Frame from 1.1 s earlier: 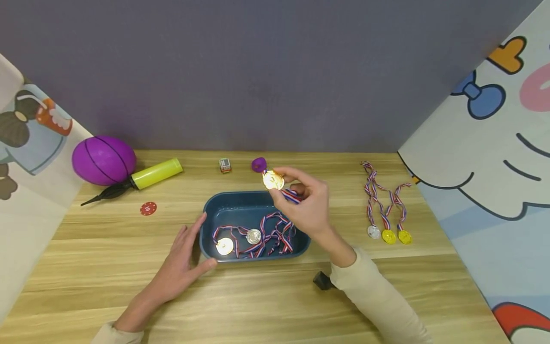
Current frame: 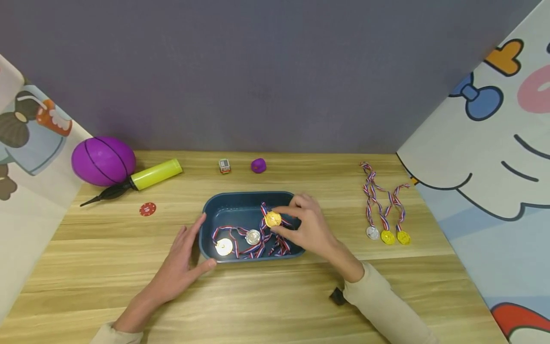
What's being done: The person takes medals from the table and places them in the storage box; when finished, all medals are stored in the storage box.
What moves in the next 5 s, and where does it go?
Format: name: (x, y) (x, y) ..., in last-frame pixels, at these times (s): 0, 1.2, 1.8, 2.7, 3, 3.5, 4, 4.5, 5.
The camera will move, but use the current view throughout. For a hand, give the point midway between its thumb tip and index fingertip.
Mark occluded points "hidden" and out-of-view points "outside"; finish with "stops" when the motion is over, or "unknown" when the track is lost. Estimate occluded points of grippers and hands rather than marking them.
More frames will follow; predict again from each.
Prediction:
gold medal with striped ribbon: (273, 219) (286, 230) stops
right hand: (273, 222) (292, 225) (314, 227) (344, 230) (353, 231) (372, 231) (378, 233) (374, 235) (365, 237)

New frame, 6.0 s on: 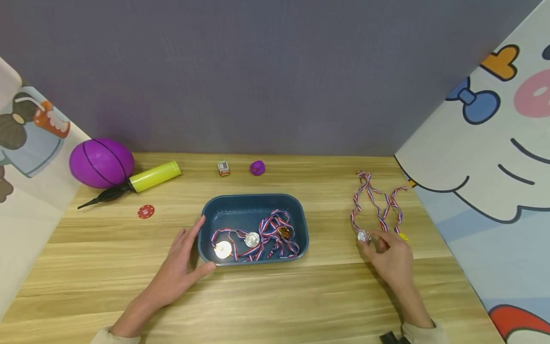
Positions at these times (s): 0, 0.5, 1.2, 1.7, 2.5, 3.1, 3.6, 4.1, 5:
silver medal with striped ribbon: (363, 236) (376, 235) (389, 230) (379, 211) (363, 198) (351, 196) (349, 186) (340, 174) (283, 197)
right hand: (367, 241) (381, 236) (394, 229) (381, 210) (368, 197) (352, 194) (352, 186) (343, 170) (283, 196)

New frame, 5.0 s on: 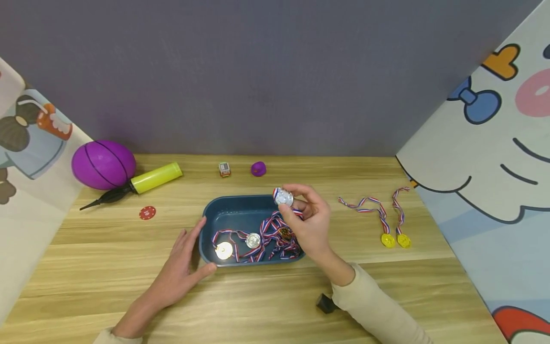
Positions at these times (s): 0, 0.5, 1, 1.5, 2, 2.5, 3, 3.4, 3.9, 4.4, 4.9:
silver medal with striped ribbon: (284, 198) (269, 216) (267, 225) (272, 227) stops
right hand: (283, 197) (268, 218) (267, 228) (271, 231) (277, 225) (296, 222) (316, 224) (331, 224) (351, 228) (371, 232) (387, 235)

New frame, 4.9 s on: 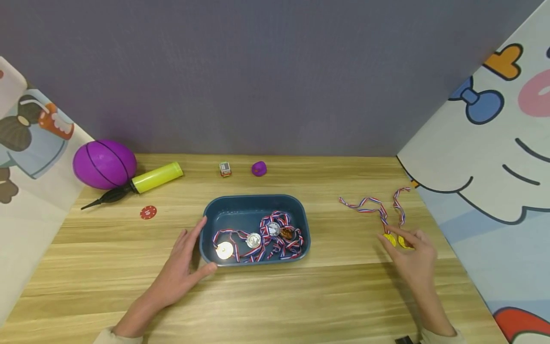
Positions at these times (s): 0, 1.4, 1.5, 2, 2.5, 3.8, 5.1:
gold medal with striped ribbon: (389, 241) (385, 241) (385, 241) (383, 241) (382, 240) (395, 211) (371, 188)
right hand: (388, 236) (387, 243) (388, 243) (388, 245) (388, 245) (404, 211) (380, 190)

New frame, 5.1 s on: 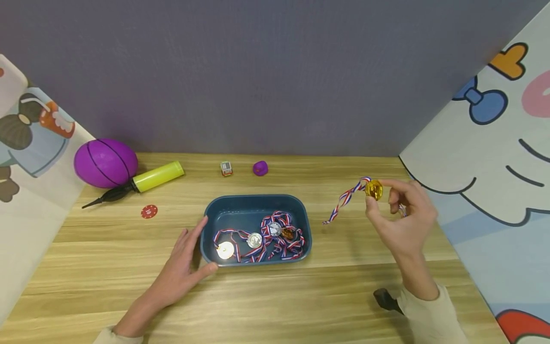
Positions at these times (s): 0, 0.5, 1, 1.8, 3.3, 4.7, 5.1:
gold medal with striped ribbon: (374, 189) (357, 181) (320, 197) (283, 233) (286, 242) stops
right hand: (382, 191) (366, 182) (326, 196) (283, 238) (303, 233) (368, 232) (379, 232)

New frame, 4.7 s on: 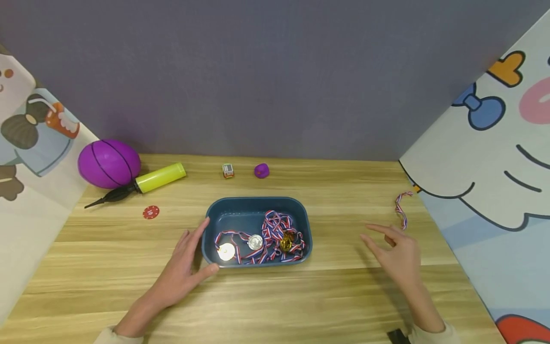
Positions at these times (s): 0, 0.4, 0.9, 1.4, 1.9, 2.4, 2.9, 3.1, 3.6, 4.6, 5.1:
gold medal with striped ribbon: (406, 244) (406, 244) (406, 244) (406, 244) (406, 245) (407, 245) (407, 245) (406, 244) (408, 235) (406, 230) (391, 223)
right hand: (368, 235) (379, 235) (394, 235) (406, 238) (415, 243) (412, 246) (411, 247) (412, 247) (414, 238) (413, 231) (400, 224)

